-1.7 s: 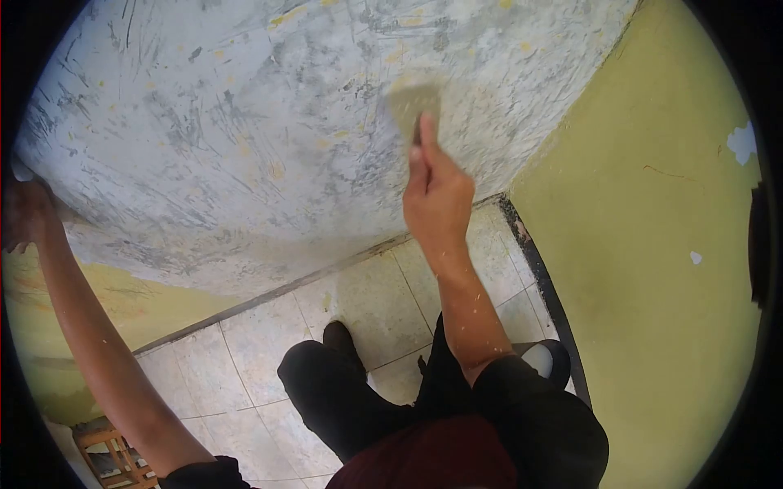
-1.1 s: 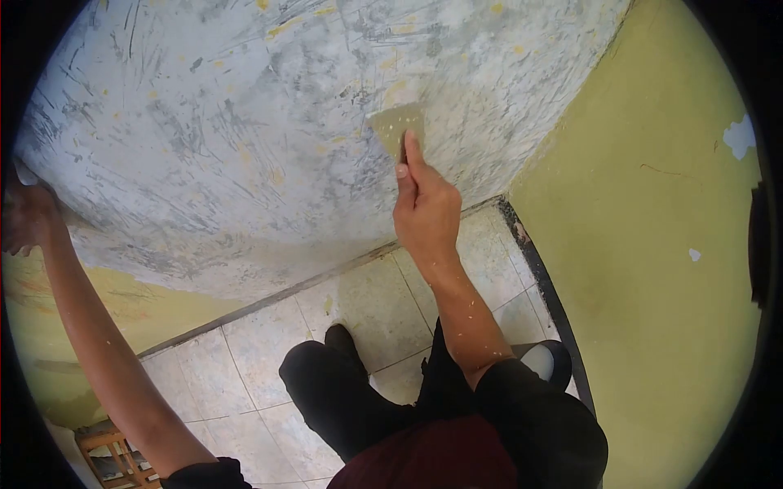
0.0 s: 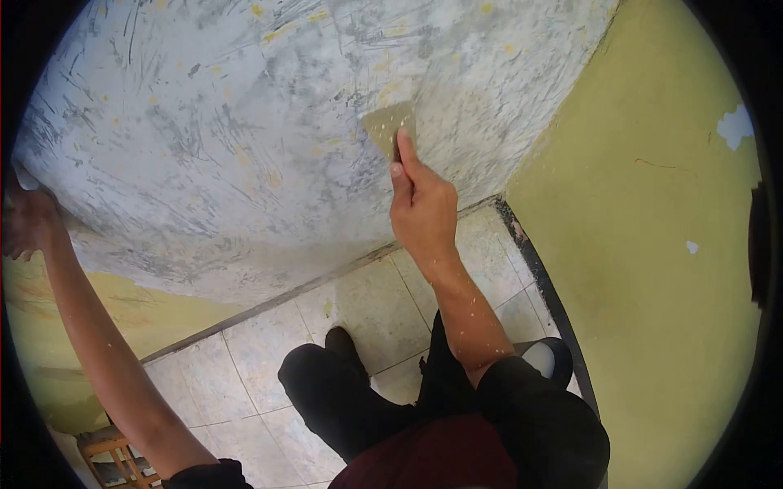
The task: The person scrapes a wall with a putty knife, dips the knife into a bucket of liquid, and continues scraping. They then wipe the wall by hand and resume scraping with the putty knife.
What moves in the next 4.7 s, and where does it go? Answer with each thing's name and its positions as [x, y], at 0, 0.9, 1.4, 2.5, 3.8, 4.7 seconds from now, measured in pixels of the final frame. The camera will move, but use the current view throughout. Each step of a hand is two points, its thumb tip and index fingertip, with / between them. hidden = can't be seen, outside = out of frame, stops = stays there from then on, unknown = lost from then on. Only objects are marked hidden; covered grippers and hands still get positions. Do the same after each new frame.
metal putty knife with yellow handle: [398, 145] [481, 227] [556, 375] [547, 373] [528, 371] [612, 380]
right hand: [397, 168]/[403, 134] [481, 244]/[487, 216] [549, 383]/[557, 370] [541, 386]/[551, 369] [523, 372]/[528, 362] [604, 389]/[612, 376]

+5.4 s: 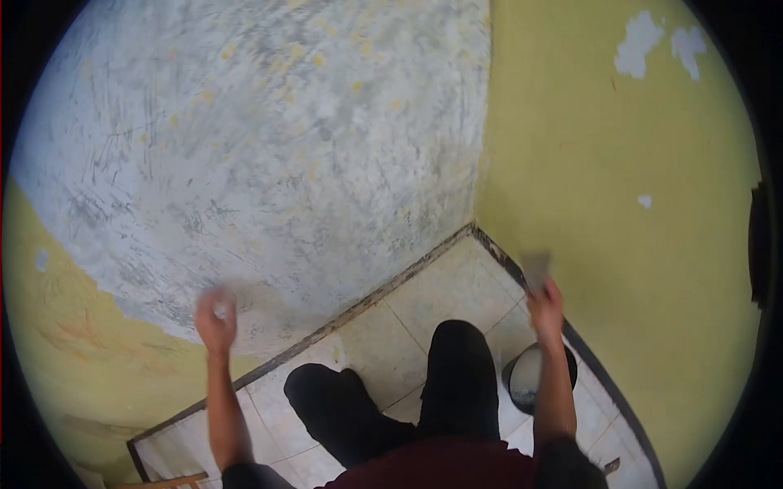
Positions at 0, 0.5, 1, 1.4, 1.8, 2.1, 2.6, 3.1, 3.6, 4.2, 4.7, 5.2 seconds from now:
metal putty knife with yellow handle: [538, 284] [416, 140] [417, 134] [417, 146] [420, 133] [420, 138] [419, 141] [419, 131] [420, 130] [419, 138] [415, 146] [404, 143]
right hand: [533, 290]/[533, 282] [410, 131]/[412, 142] [409, 117]/[413, 127] [411, 127]/[415, 135] [413, 125]/[416, 134] [412, 127]/[418, 136] [410, 135]/[416, 146] [413, 121]/[417, 131] [413, 118]/[418, 130] [411, 125]/[418, 137] [404, 135]/[412, 139] [399, 130]/[406, 142]

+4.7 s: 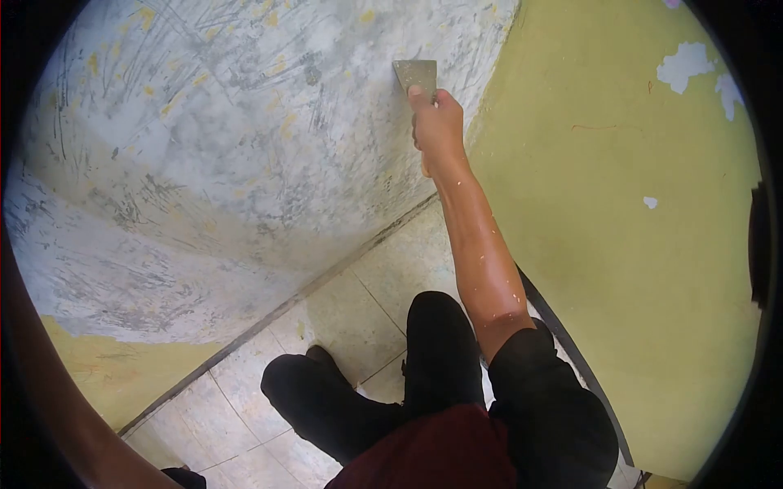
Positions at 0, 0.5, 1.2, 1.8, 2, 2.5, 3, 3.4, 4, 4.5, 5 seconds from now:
metal putty knife with yellow handle: [421, 103] [413, 97] [453, 54] [467, 39] [459, 70] [457, 76] [490, 4] [487, 36] [481, 38] [489, 211] [512, 354]
right hand: [410, 88]/[415, 93] [408, 80]/[415, 96] [447, 40]/[452, 58] [458, 31]/[461, 51] [452, 51]/[458, 72] [455, 54]/[462, 73] outside/[482, 13] [477, 18]/[483, 38] [475, 19]/[477, 40] [486, 216]/[490, 209] [497, 357]/[505, 346]

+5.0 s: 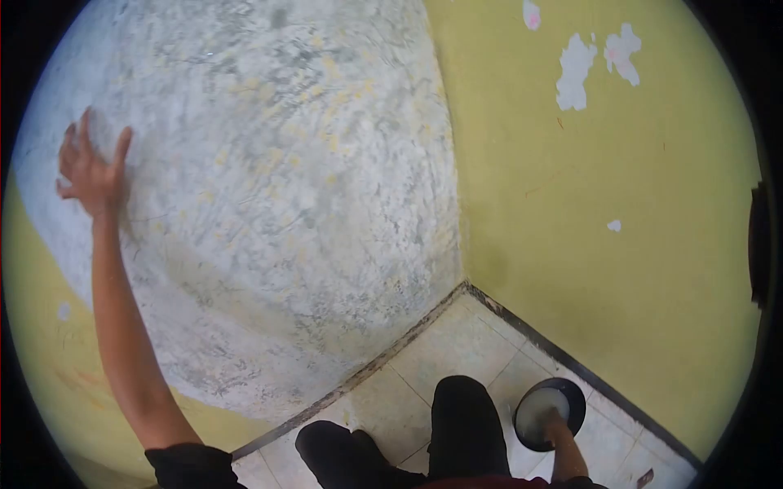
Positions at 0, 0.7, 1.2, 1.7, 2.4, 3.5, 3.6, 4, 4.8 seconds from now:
metal putty knife with yellow handle: [551, 418] hidden hidden hidden [332, 188] [319, 175] [313, 164] [326, 180] [329, 180]

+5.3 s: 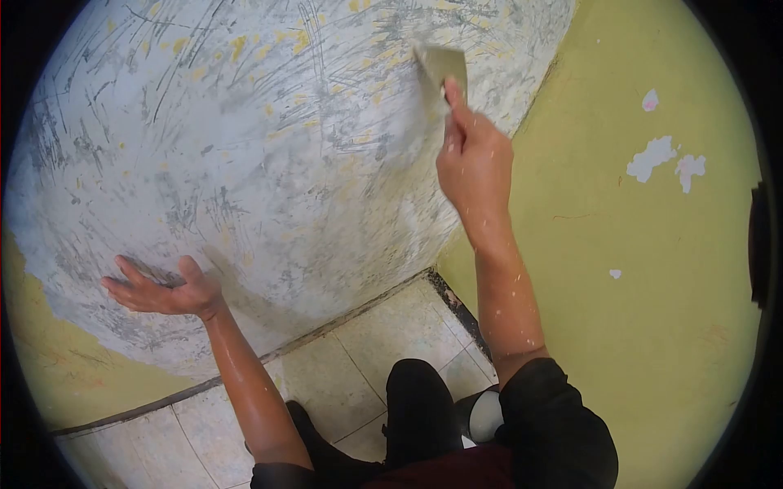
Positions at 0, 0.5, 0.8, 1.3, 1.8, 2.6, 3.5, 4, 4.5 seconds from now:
metal putty knife with yellow handle: [449, 94] [449, 101] [450, 73] [447, 97] [470, 28] [483, 421] [518, 427] [480, 240] [449, 156]
left hand: [188, 252]/[118, 255] [186, 255]/[117, 255] [188, 257]/[117, 255] [183, 260]/[116, 254] [185, 256]/[117, 257] [203, 239]/[127, 259] [197, 236]/[119, 260] [234, 248]/[121, 257] [233, 250]/[123, 256]
right hand: [449, 129]/[448, 87] [450, 135]/[446, 98] [449, 119]/[448, 78] [448, 125]/[445, 90] [470, 68]/[466, 32] [477, 431]/[477, 428] [524, 432]/[518, 428] [475, 261]/[481, 233] [447, 185]/[447, 153]

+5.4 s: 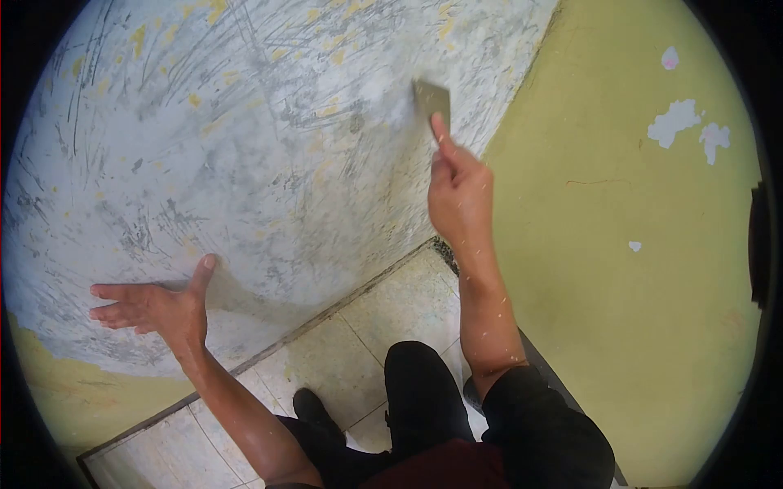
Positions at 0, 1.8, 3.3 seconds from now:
metal putty knife with yellow handle: [437, 123] [467, 74] [461, 87]
right hand: [443, 154]/[438, 118] [474, 111]/[465, 80] [463, 120]/[461, 92]

